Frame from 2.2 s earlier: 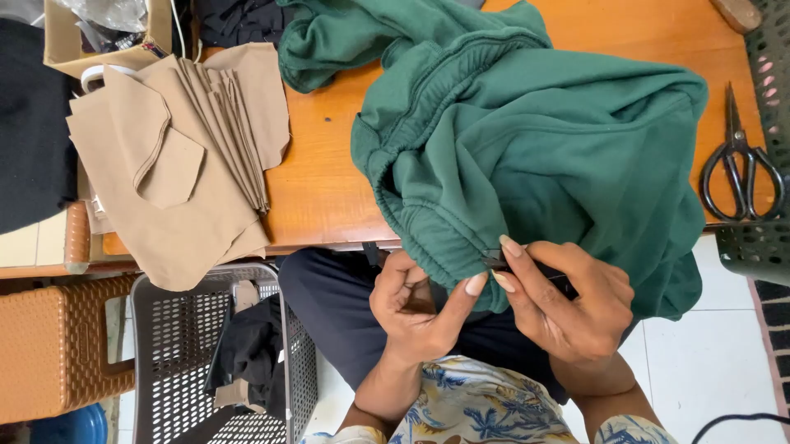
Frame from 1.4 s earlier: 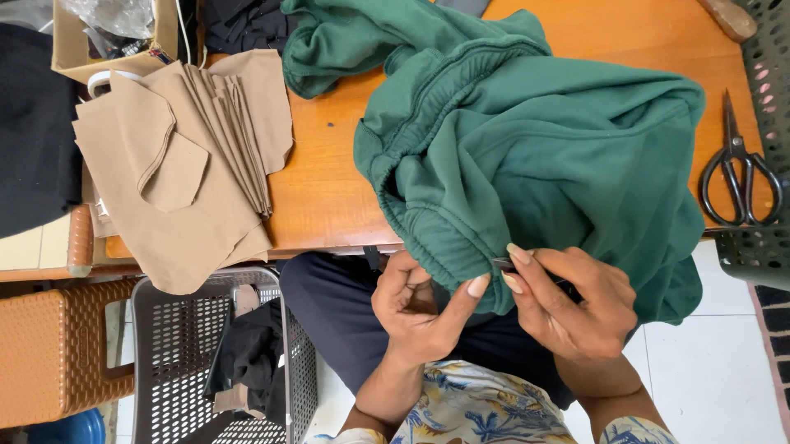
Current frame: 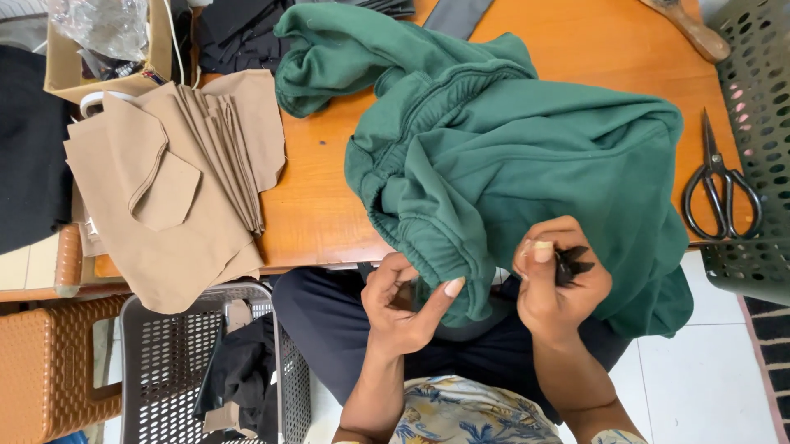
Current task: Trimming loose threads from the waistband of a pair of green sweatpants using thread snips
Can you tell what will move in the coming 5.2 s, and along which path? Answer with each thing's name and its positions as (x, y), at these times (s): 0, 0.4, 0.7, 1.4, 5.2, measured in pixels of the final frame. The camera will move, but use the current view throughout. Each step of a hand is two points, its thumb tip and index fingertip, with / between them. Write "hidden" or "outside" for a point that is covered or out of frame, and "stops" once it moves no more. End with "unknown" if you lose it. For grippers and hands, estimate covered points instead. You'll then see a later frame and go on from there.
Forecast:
black thread snips: (568, 264) (533, 279) (529, 279) (507, 291) (482, 201)
left hand: (450, 285)/(434, 260) (446, 284)/(426, 255) (436, 287)/(414, 260) (441, 282)/(418, 255) outside
right hand: (537, 238)/(522, 261) (486, 264)/(496, 242) (471, 270)/(482, 265) (453, 290)/(462, 246) (452, 186)/(448, 177)

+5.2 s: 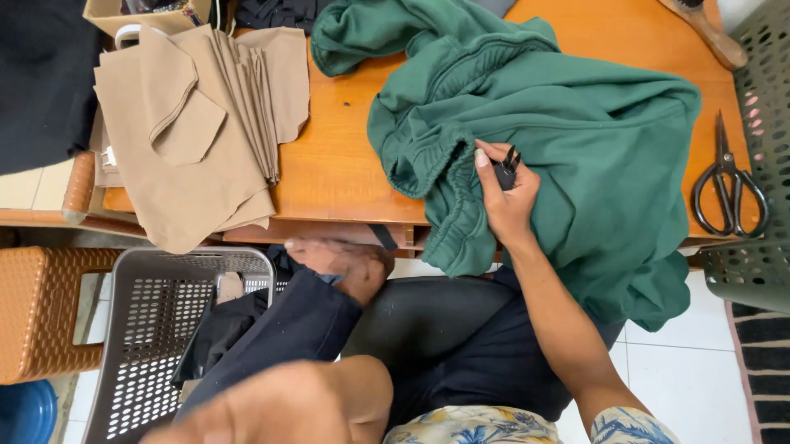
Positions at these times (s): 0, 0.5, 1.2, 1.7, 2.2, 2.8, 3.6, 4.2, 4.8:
green sweatpants: (525, 136) (523, 134) (516, 130) (525, 122) (525, 109) (522, 86) (510, 72) (508, 74) (503, 75)
black thread snips: (506, 170) (506, 170) (525, 180) (552, 191) (587, 187) (555, 179) (540, 175) (531, 177) (524, 186)
left hand: (167, 315)/(203, 337) (428, 286)/(403, 296) (453, 308)/(435, 307) (417, 247)/(430, 230) (461, 183)/(462, 219) (478, 179)/(459, 216) (476, 176)/(459, 205) (471, 177)/(443, 214) (466, 180)/(438, 212)
right hand: (478, 153)/(476, 144) (478, 154)/(477, 146) (483, 167)/(487, 155) (487, 177)/(491, 169) (522, 164)/(523, 148) (552, 179)/(556, 151) (536, 174)/(544, 151) (525, 178)/(535, 155) (520, 185)/(528, 166)

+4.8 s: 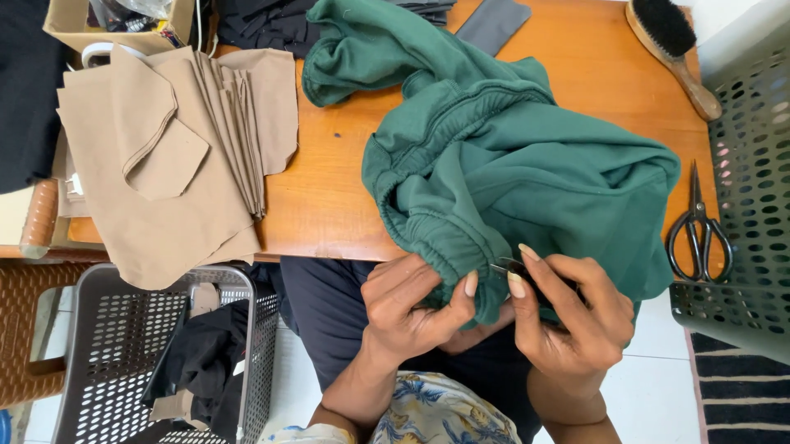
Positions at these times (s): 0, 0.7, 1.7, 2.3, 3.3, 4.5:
black thread snips: (525, 273) (519, 271) (512, 261) (528, 270) (534, 281) (537, 280)
left hand: (471, 272)/(441, 296) (476, 274)/(442, 302) (471, 265)/(432, 300) (469, 276)/(430, 299) (474, 275)/(451, 278) (502, 278)/(488, 283)
right hand: (520, 271)/(528, 252) (516, 272)/(524, 253) (507, 264)/(516, 244) (520, 264)/(524, 243) (502, 239)/(499, 248) (515, 273)/(528, 254)

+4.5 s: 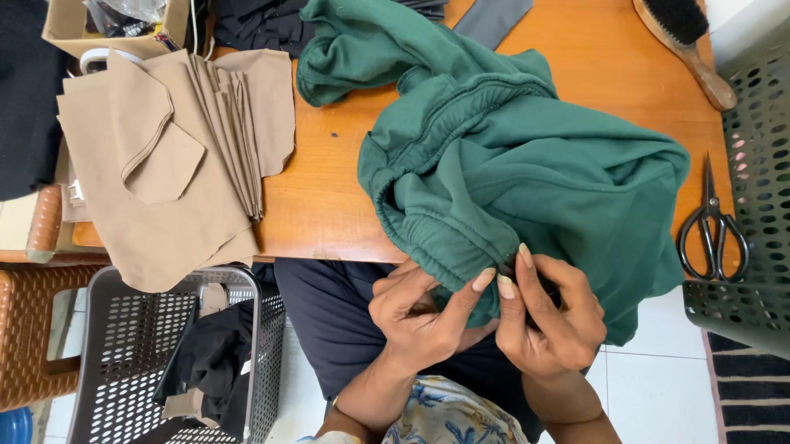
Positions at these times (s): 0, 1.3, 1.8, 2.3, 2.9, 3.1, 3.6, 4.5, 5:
black thread snips: (533, 284) (551, 288) (554, 312) (577, 352) (544, 299) (558, 293) (556, 305) (527, 292) (527, 297)
left hand: (496, 282)/(481, 288) (497, 284)/(473, 283) (481, 285)/(472, 264) (455, 270)/(441, 237) (464, 277)/(455, 250) (466, 282)/(455, 254) (459, 278)/(440, 241) (479, 281)/(427, 297) (479, 284)/(433, 298)
right hand: (510, 276)/(523, 256) (541, 288)/(553, 260) (502, 258)/(507, 255) (529, 330)/(533, 339) (499, 245)/(503, 252) (520, 244)/(520, 256) (507, 265)/(519, 271) (513, 281)/(521, 262) (513, 286)/(524, 269)

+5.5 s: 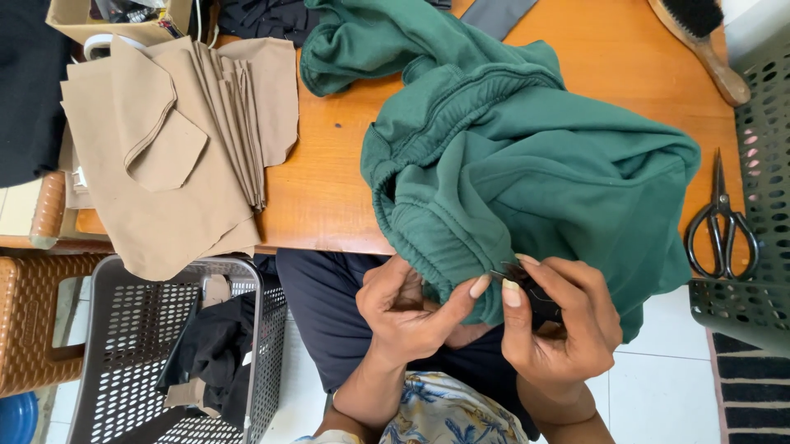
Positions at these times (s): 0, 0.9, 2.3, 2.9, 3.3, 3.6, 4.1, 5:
black thread snips: (531, 292) (531, 288) (528, 291) (556, 285) (574, 269) (575, 260) (570, 217) (566, 257)
left hand: (483, 280)/(418, 302) (485, 282)/(440, 286) (473, 279)/(449, 291) (484, 272)/(467, 251) (468, 273)/(431, 280) (490, 273)/(489, 217) (506, 266)/(504, 217) (493, 282)/(496, 261)
right hand: (517, 281)/(528, 264) (516, 280)/(528, 263) (519, 301)/(527, 277) (516, 260)/(519, 265) (527, 244)/(518, 257) (524, 240)/(521, 252) (535, 219)/(526, 228) (512, 260)/(530, 292)

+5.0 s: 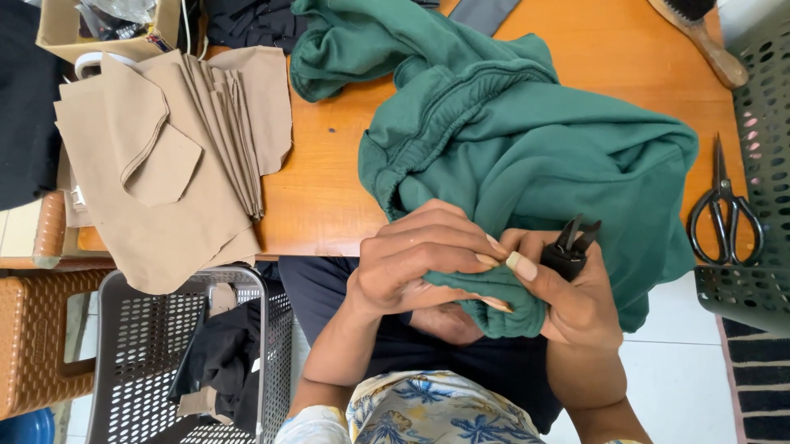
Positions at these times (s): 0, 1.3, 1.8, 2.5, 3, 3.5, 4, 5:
black thread snips: (565, 255) (544, 296) (541, 302) (540, 304) (540, 306) (543, 308) (534, 307) (531, 305)
left hand: (491, 286)/(493, 265) (481, 334)/(486, 280) (482, 334)/(483, 284) (485, 333)/(484, 286) (484, 334)/(486, 287) (483, 335)/(486, 290) (492, 337)/(494, 289) (494, 339)/(493, 290)
right hand: (511, 260)/(531, 292) (550, 299)/(537, 273) (555, 308)/(535, 279) (548, 303)/(535, 282) (546, 305)/(540, 290) (557, 317)/(545, 291) (549, 311)/(530, 285) (542, 311)/(532, 291)

